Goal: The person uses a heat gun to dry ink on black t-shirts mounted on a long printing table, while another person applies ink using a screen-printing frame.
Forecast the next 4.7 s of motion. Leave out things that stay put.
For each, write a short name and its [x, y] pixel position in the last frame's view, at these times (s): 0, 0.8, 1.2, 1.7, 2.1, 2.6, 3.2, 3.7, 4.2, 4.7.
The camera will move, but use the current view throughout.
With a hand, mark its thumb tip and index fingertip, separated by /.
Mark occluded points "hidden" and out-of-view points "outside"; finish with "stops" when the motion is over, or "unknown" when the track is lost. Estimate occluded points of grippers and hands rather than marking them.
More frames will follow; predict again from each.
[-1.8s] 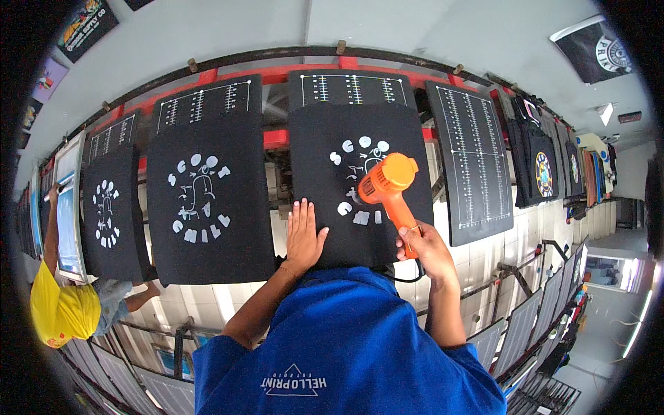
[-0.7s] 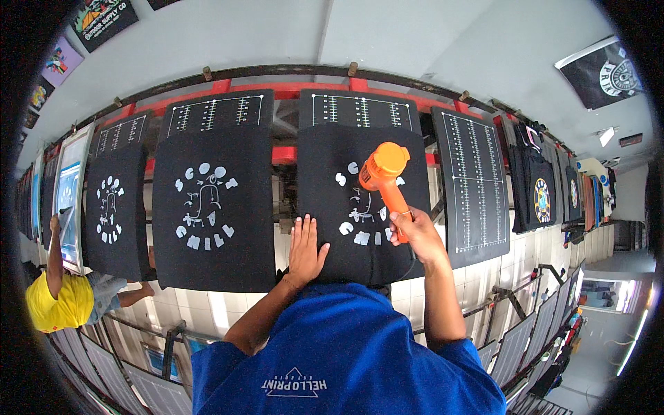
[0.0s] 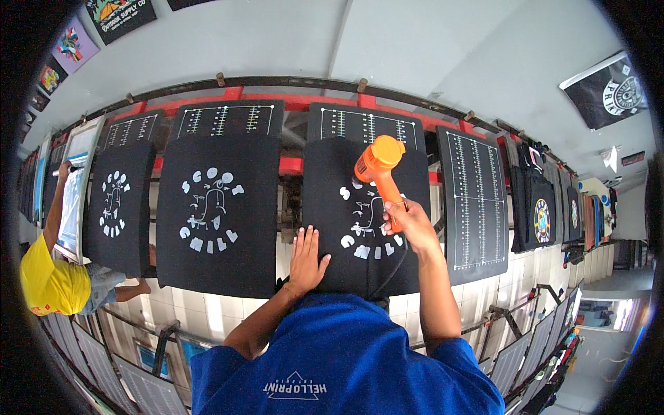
orange heat gun: [381, 165] [396, 166] [400, 167] [408, 178] [420, 173] [416, 177] [428, 197] [381, 220] [220, 172] [214, 168]
right hand: [387, 203]/[385, 208] [400, 201]/[398, 206] [404, 204]/[401, 208] [413, 214]/[410, 216] [420, 209]/[417, 213] [420, 212]/[416, 216] [432, 232]/[427, 236] [390, 262]/[382, 261] [228, 221]/[229, 219] [215, 202]/[225, 214]

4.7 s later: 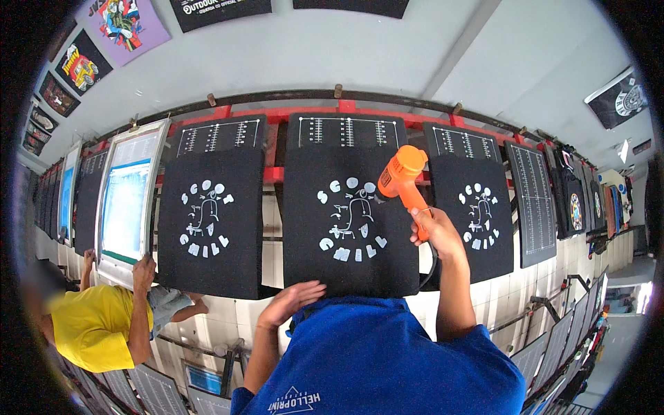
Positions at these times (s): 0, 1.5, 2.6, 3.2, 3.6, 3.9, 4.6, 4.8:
orange heat gun: [403, 177] [396, 176] [382, 167] [378, 179] [374, 175] [359, 180] [361, 163] [360, 162]
left hand: [296, 289]/[319, 287] [216, 319]/[218, 329] [193, 285]/[210, 287] [193, 286]/[202, 278] stops
right hand: [413, 208]/[412, 218] [402, 211]/[400, 220] [388, 199]/[387, 206] [386, 213]/[386, 218] [380, 211]/[381, 217] [372, 215]/[373, 221] [369, 197]/[370, 204] [367, 196]/[368, 202]

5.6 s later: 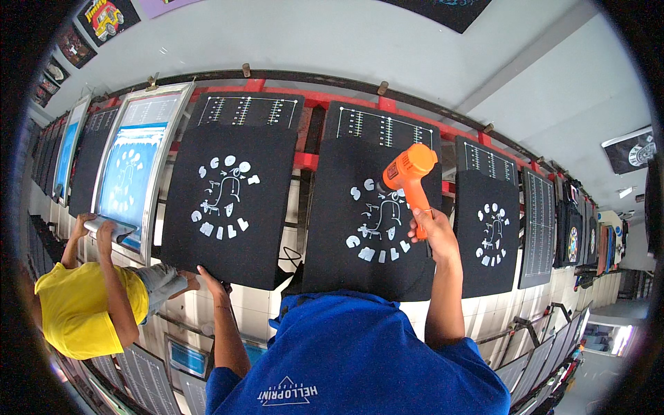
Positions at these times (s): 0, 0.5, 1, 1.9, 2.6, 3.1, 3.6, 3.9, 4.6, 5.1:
orange heat gun: [410, 174] [390, 169] [392, 170] [376, 177] [393, 188] [422, 188] [400, 197] [395, 194] [389, 204] [381, 219]
right hand: [414, 209]/[412, 214] [397, 207]/[396, 212] [396, 208]/[394, 213] [385, 214]/[384, 220] [406, 224]/[404, 229] [420, 223]/[418, 227] [410, 234]/[408, 238] [402, 233]/[400, 236] [398, 245]/[396, 246] [396, 260]/[395, 260]

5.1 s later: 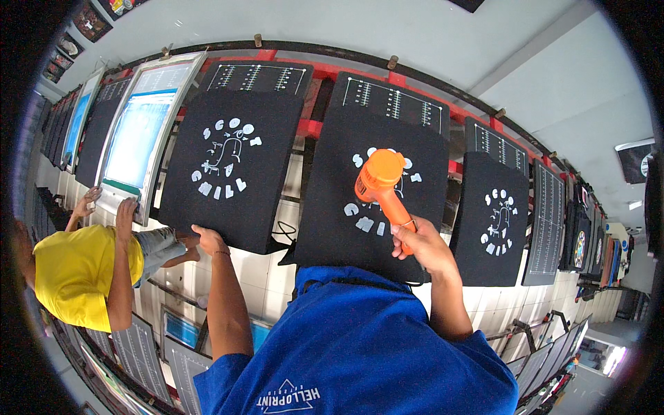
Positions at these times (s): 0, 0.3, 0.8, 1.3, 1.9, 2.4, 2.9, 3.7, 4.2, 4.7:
orange heat gun: [380, 183] [383, 185] [392, 190] [406, 186] [407, 172] [418, 159] [422, 165] [430, 186] [420, 194] [420, 208]
left hand: [192, 224]/[209, 235] [192, 224]/[209, 235] [191, 225]/[209, 233] [192, 223]/[209, 233] [192, 224]/[208, 235] [191, 224]/[207, 236] [191, 225]/[208, 235] [191, 224]/[206, 235] [192, 222]/[205, 231] [194, 224]/[208, 218]
right hand: [393, 227]/[392, 229] [396, 230]/[395, 232] [404, 234]/[402, 233] [417, 231]/[414, 233] [415, 214]/[412, 216] [421, 198]/[419, 204] [428, 204]/[424, 209] [434, 226]/[430, 230] [418, 236]/[415, 240] [415, 249]/[411, 253]

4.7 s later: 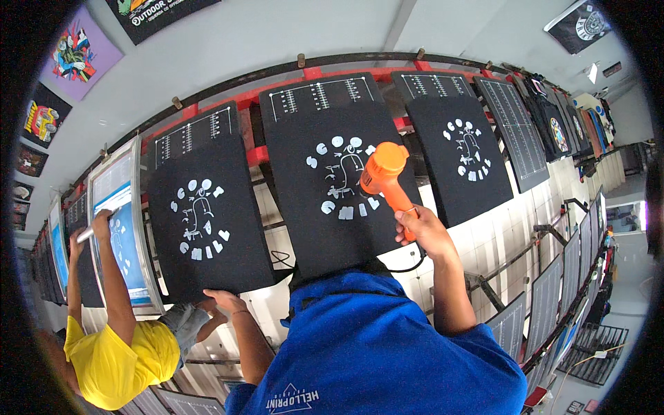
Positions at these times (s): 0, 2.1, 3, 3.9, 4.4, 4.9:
orange heat gun: [383, 174] [391, 184] [381, 199] [377, 205] [357, 208] [354, 200]
left hand: [204, 289]/[213, 278] [205, 287]/[216, 278] [205, 288]/[214, 279] [199, 293]/[217, 294] [168, 302]/[181, 290] [158, 285]/[168, 292]
right hand: [396, 212]/[396, 217] [396, 225]/[396, 229] [391, 242]/[391, 245] [385, 249]/[383, 248] [362, 251]/[363, 251] [356, 241]/[358, 244]

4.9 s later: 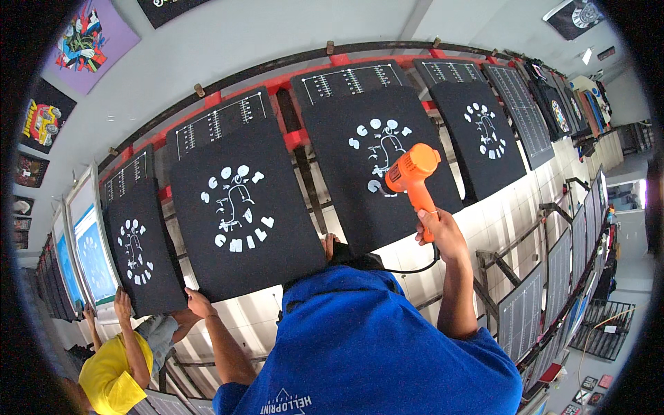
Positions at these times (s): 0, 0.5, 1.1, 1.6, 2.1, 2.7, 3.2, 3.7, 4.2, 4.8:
orange heat gun: [412, 174] [400, 173] [393, 169] [409, 174] [419, 162] [417, 148] [412, 143] [408, 121] [422, 123] [436, 150]
right hand: [418, 212]/[416, 216] [410, 213]/[408, 215] [406, 207]/[405, 210] [420, 213]/[420, 217] [424, 198]/[421, 205] [419, 182]/[418, 191] [421, 176]/[420, 187] [407, 157]/[405, 163] [421, 155]/[418, 161] [436, 185]/[432, 192]

